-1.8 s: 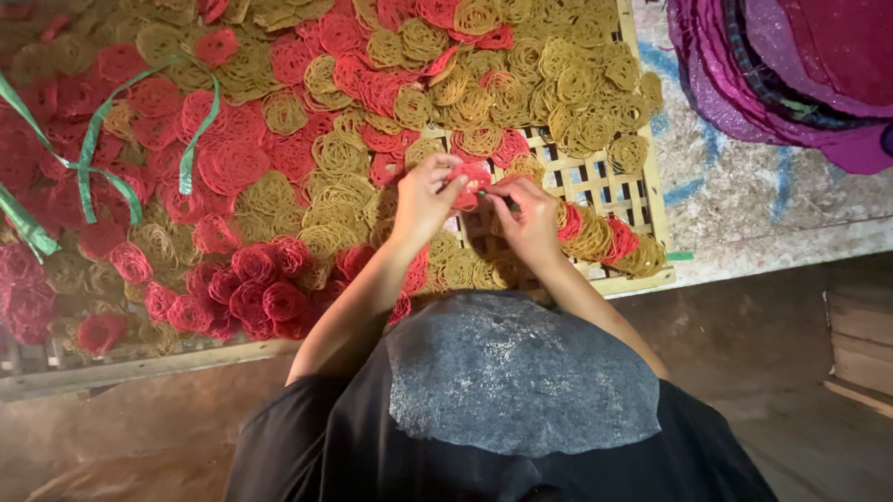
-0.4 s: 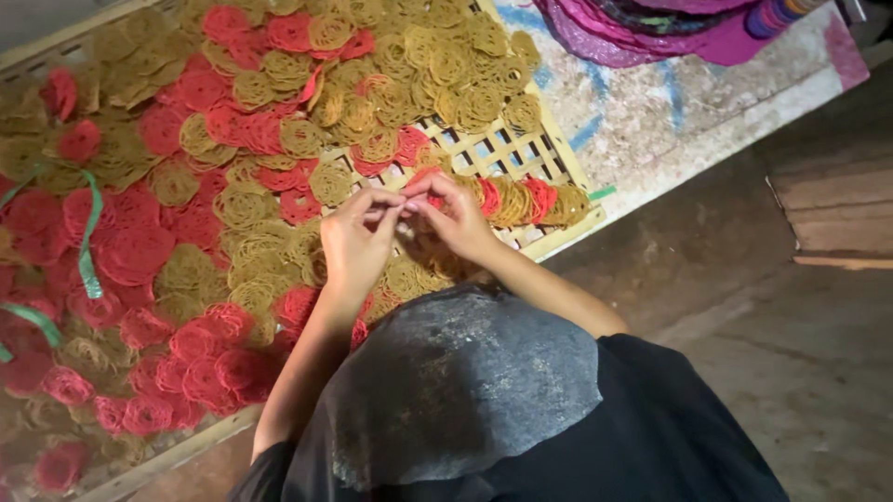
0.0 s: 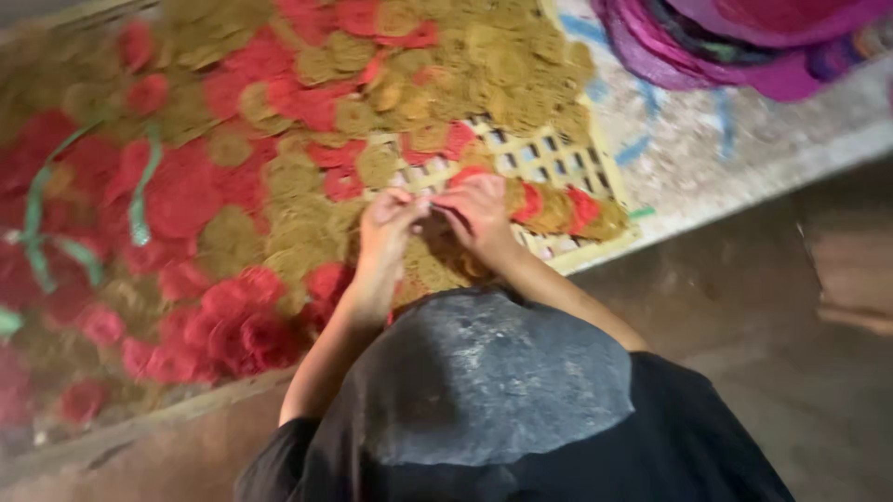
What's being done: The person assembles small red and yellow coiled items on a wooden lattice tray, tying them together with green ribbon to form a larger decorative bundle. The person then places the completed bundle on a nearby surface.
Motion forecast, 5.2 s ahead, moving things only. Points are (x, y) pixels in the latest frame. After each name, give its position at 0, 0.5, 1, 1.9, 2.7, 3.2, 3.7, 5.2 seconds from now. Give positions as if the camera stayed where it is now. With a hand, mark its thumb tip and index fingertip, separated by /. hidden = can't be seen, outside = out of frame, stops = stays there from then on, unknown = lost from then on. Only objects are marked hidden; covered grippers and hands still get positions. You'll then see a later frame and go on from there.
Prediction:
string of red and yellow coils on green ribbon: (544, 208) (529, 218) (515, 210) (516, 206) (514, 206) (518, 207) stops
yellow coil: hidden hidden (320, 194) (396, 201) (410, 197) (441, 182) hidden hidden
left hand: (420, 202)/(409, 199) (302, 195)/(266, 156) (345, 205)/(340, 180) (386, 202)/(393, 182) (406, 212)/(406, 180) (410, 191)/(412, 182) (423, 189)/(416, 178) (409, 192)/(414, 185)
right hand: (439, 213)/(435, 200) (452, 190)/(453, 187) (418, 207)/(419, 205) (417, 211)/(415, 203) (415, 215)/(421, 206) (457, 188)/(442, 181) (436, 187)/(436, 184) (464, 187)/(446, 178)

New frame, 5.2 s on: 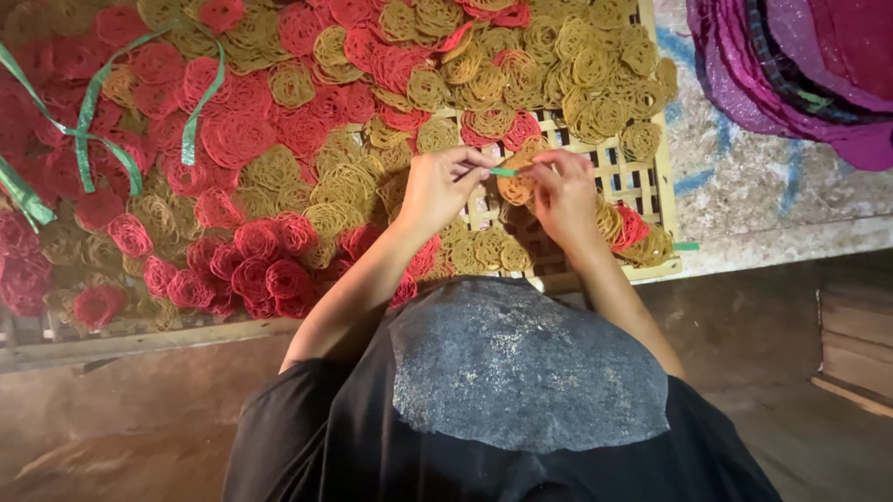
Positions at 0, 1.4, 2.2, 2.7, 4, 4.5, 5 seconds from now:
yellow coil: hidden (506, 150) (509, 182) (508, 191) hidden hidden hidden
yellow coil: hidden hidden hidden hidden (501, 151) (510, 172) (499, 180)
left hand: (485, 170)/(491, 165) (483, 155)/(482, 151) (502, 166)/(508, 161) (507, 162)/(502, 160) (486, 170)/(492, 152) (491, 161)/(498, 155) (479, 164)/(483, 155)
right hand: (538, 181)/(525, 167) (518, 162)/(522, 161) (528, 180)/(523, 153) (507, 171)/(513, 154) (504, 163)/(513, 150) (540, 164)/(526, 158) (507, 163)/(505, 161)

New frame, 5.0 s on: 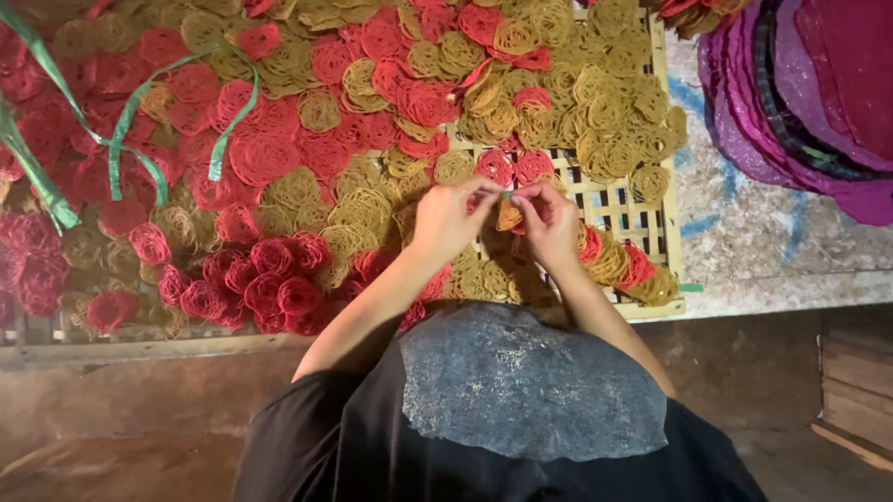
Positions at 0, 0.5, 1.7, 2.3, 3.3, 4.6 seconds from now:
yellow coil: hidden (452, 170) (509, 198) (506, 221) hidden hidden
yellow coil: hidden hidden hidden hidden (484, 190) (500, 207)
left hand: (491, 198)/(495, 191) (436, 174)/(439, 173) (502, 194)/(506, 186) (500, 193)/(494, 190) (465, 196)/(469, 207) (486, 208)/(489, 196)
right hand: (518, 199)/(515, 197) (511, 203)/(510, 201) (522, 200)/(516, 182) (504, 199)/(505, 186) (502, 202)/(504, 199) (507, 205)/(505, 181)

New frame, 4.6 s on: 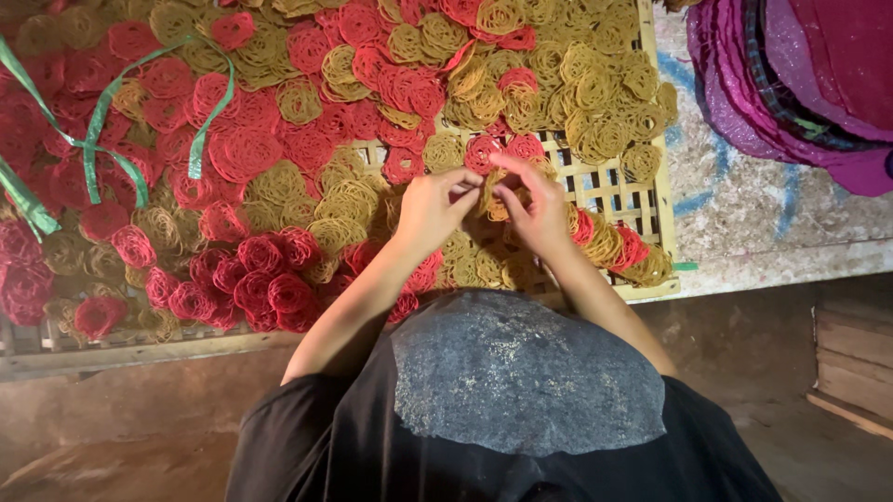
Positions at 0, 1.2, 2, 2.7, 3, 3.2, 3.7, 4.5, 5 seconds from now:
yellow coil: hidden hidden (447, 176) (483, 171) (483, 178) (486, 184) (497, 204) (497, 184) hidden
red coil: hidden hidden hidden hidden hidden hidden hidden (457, 186) (466, 169)
left hand: (476, 193)/(479, 181) (463, 186)/(466, 180) (429, 165)/(443, 157) (479, 186)/(489, 158) (469, 189)/(487, 165) (483, 185)/(490, 170) (492, 183)/(498, 168) (459, 199)/(441, 169) (460, 178)/(454, 164)
right hand: (498, 189)/(495, 164) (489, 186)/(489, 182) (486, 192)/(487, 190) (490, 185)/(496, 185) (487, 188)/(499, 189) (490, 188)/(499, 164) (499, 184)/(502, 176) (507, 180)/(502, 175) (484, 187)/(487, 183)

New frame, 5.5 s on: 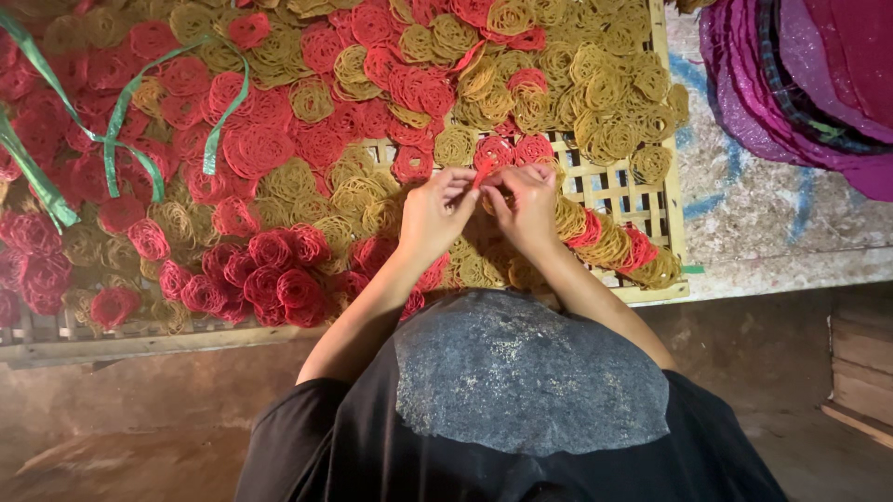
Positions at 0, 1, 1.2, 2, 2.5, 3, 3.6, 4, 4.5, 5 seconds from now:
red coil: (481, 177) (499, 194) (492, 205) hidden hidden hidden hidden hidden hidden hidden
red coil: hidden hidden hidden (472, 68) (492, 167) (504, 169) (496, 182) (499, 194) hidden hidden
left hand: (477, 191)/(473, 174) (479, 197)/(480, 189) (483, 187)/(479, 182) (462, 74)/(457, 64) (479, 186)/(476, 161) (491, 192)/(490, 164) (481, 188)/(491, 175) (487, 185)/(490, 177) (436, 115)/(430, 98) (413, 116)/(407, 99)
right hand: (485, 188)/(491, 185) (523, 198)/(509, 176) (487, 194)/(495, 175) (517, 182)/(517, 181) (493, 185)/(500, 182) (505, 184)/(508, 182) (499, 190)/(508, 166) (506, 193)/(510, 167) (504, 188)/(506, 189) (501, 183)/(502, 183)

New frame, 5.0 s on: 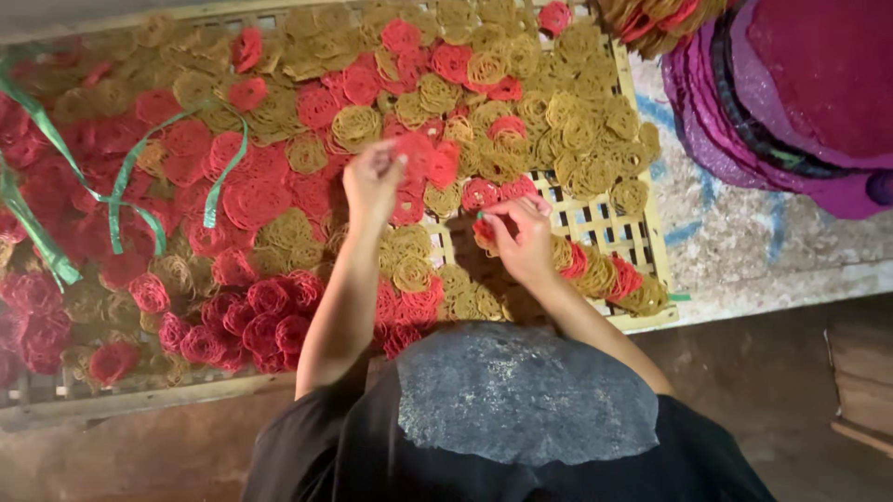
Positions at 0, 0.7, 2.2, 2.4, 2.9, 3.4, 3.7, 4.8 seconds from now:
string of red and yellow coils on green ribbon: (580, 264) (578, 264) (580, 265) (586, 264) (604, 265) (587, 262) (593, 263) (606, 270)
red coil: (414, 155) (481, 209) (488, 233) hidden hidden hidden hidden hidden
left hand: (403, 159)/(396, 144) (476, 223)/(472, 207) (469, 236)/(466, 225) (481, 233)/(474, 225) (496, 236)/(506, 223) (503, 213)/(510, 220) (539, 199)/(542, 209) (563, 195)/(562, 207)
right hand: (489, 216)/(490, 216) (483, 217)/(488, 216) (503, 232)/(493, 215) (483, 241)/(483, 224) (499, 227)/(494, 214) (701, 309)/(699, 297) (695, 302)/(697, 303) (684, 303)/(688, 302)

